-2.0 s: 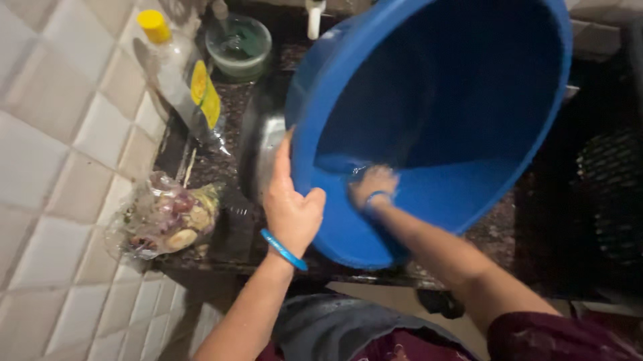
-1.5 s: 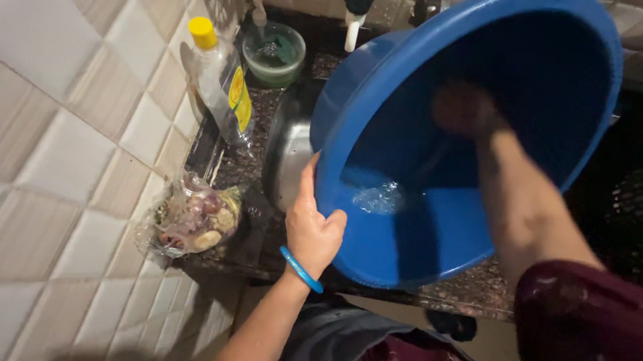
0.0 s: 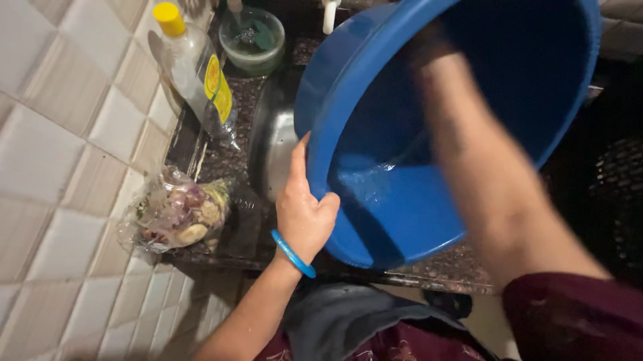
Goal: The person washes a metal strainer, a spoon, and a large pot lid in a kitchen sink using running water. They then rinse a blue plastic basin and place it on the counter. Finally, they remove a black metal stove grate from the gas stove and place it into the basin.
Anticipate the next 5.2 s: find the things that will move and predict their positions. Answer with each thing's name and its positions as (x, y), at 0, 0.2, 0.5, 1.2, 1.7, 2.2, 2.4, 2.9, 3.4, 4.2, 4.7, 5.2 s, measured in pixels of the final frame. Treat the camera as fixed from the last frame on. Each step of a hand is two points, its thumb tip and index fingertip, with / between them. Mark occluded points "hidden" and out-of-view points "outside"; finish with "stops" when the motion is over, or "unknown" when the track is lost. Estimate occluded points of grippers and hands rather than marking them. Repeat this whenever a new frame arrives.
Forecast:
blue plastic basin: (442, 125) (447, 121) (439, 120) (451, 124) (447, 137) (438, 141) (435, 136) (435, 110) (481, 128) (531, 187) (447, 167) (457, 161)
black and white tap: (331, 10) (331, 10) (331, 10) (331, 10) (331, 10) (331, 10) (331, 10) (331, 10) (331, 10) (331, 10) outside outside
left hand: (325, 192)/(307, 132) (325, 193)/(305, 132) (319, 195)/(301, 142) (327, 199)/(307, 140) (324, 196)/(307, 142) (322, 167)/(311, 133) (327, 156)/(326, 120) (360, 158)/(360, 164) (307, 132)/(305, 97) (355, 33)/(357, 16) outside (365, 62)/(354, 62)
right hand: (396, 83)/(397, 77) (443, 68)/(439, 59) (405, 114)/(400, 108) (351, 185)/(347, 177) (425, 121)/(427, 96) (441, 167)/(442, 147) (452, 194)/(466, 177) (430, 150)/(425, 143) (480, 197)/(526, 194) outside outside outside

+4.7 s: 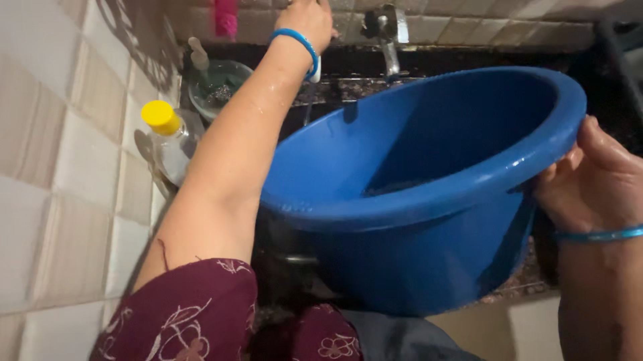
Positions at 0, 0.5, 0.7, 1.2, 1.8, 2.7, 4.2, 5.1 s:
blue plastic basin: (417, 186) (427, 177) (422, 171) (393, 182) (386, 184) (405, 191) (425, 186) (417, 204)
left hand: (331, 25)/(323, 8) (326, 102)/(317, 103) (320, 112)/(307, 109) (295, 120)/(284, 117) (292, 115)/(280, 112) (295, 125)/(278, 123) unknown
right hand: (590, 123)/(572, 143) (602, 111)/(581, 126) (575, 100)/(548, 120) (439, 239)/(415, 210) (453, 232)/(422, 209) (534, 161)/(528, 141) (517, 180)/(537, 178) (535, 224)/(560, 218)

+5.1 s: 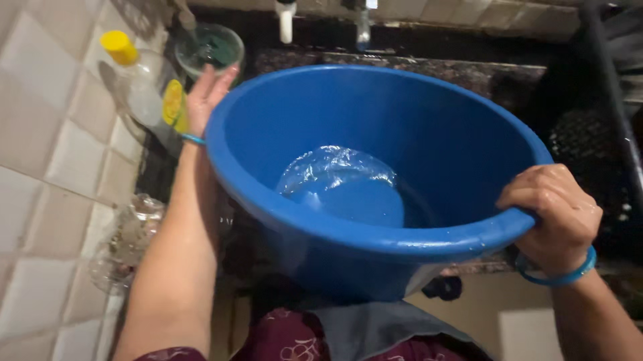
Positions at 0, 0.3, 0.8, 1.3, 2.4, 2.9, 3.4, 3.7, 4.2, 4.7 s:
blue plastic basin: (377, 180) (419, 190) (440, 162) (487, 168) (476, 150) (473, 160) (477, 160) (464, 146) (418, 142) (417, 133)
left hand: (212, 71)/(235, 67) (264, 84)/(275, 47) (337, 66)/outside (404, 75)/(424, 25) (381, 104)/(393, 22) (391, 92)/(392, 15) (382, 110)/(342, 2) (335, 115)/(333, 55) (317, 132)/(290, 103) (284, 176)/(272, 154)
right hand: (485, 205)/(510, 201) (564, 241)/(584, 240) (499, 313)/(466, 266) (392, 214)/(405, 207) (439, 145)/(439, 146) (365, 128)/(343, 144) (417, 304)/(389, 245) (461, 258)/(431, 228) (400, 260)/(365, 235) (376, 269)/(346, 240)

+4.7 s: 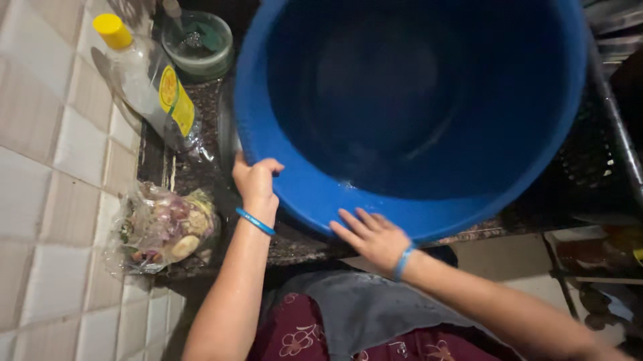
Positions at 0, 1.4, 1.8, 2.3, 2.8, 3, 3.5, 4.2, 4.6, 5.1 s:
blue plastic basin: (407, 105) (419, 98) (447, 89) (454, 79) (439, 89) (436, 91) (426, 84) stops
left hand: (278, 166)/(264, 145) (293, 117)/(308, 111) (294, 111)/(310, 105) (273, 97)/(292, 92) (262, 111)/(284, 103) (260, 114)/(282, 107) (264, 112)/(273, 97) (262, 102)/(280, 106) (270, 114)/(281, 107) (281, 116)/(288, 112)
right hand: (381, 246)/(348, 221) (590, 37)/(557, 45) (569, 91)/(536, 89) (538, 112)/(509, 103) (495, 148)/(472, 136) (489, 153)/(468, 140) (490, 157)/(470, 139) (502, 153)/(477, 134) (505, 150)/(480, 132) (513, 149)/(490, 133)

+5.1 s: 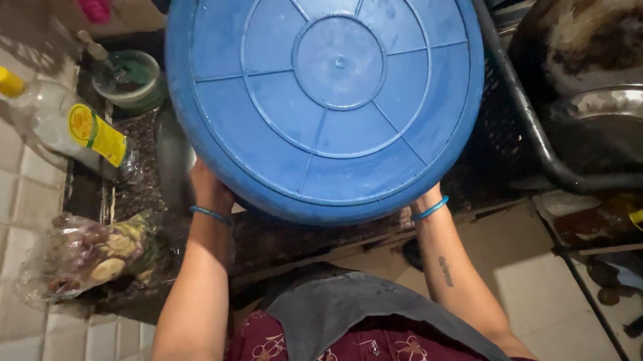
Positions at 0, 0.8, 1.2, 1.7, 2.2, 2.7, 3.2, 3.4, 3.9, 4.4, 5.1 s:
blue plastic basin: (327, 92) (322, 97) (320, 98) (326, 100) (267, 88) (356, 76) (358, 88) (352, 81) (341, 54) (330, 38) (320, 48)
left hand: (207, 146)/(216, 141) (199, 149)/(213, 138) (200, 149)/(215, 141) (194, 147)/(210, 139) (195, 154)/(157, 109) (341, 163)/(328, 151) (333, 168)/(345, 163) (335, 150)/(345, 151) (380, 148)/(375, 117) (392, 127)/(377, 108) (368, 122)/(377, 99)
right hand: (422, 134)/(401, 123) (424, 131)/(406, 122) (422, 131)/(406, 123) (424, 131)/(409, 125) (453, 123)/(452, 116) (498, 120)/(502, 106) (518, 111)/(529, 93) (533, 111)/(532, 101) (525, 118)/(521, 111) (513, 123)/(511, 117) (497, 125)/(494, 112)

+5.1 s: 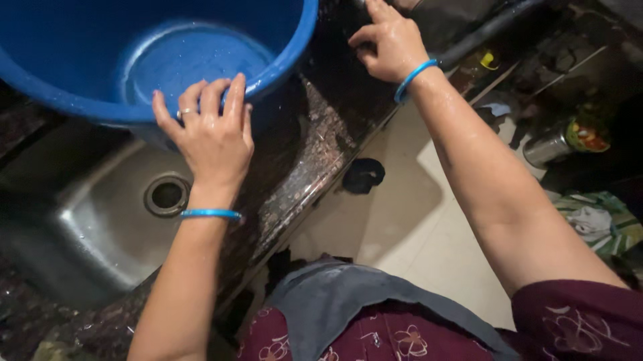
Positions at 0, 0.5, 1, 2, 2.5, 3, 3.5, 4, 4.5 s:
blue plastic basin: (156, 50) (161, 28) (161, 28) hidden hidden hidden hidden hidden hidden
left hand: (246, 112)/(239, 84) (277, 109)/(265, 69) (331, 91)/(325, 67) outside outside outside outside outside outside
right hand: (364, 55)/(356, 44) (356, 89)/(349, 72) (394, 108)/(386, 98) (548, 8)/outside outside outside outside outside outside

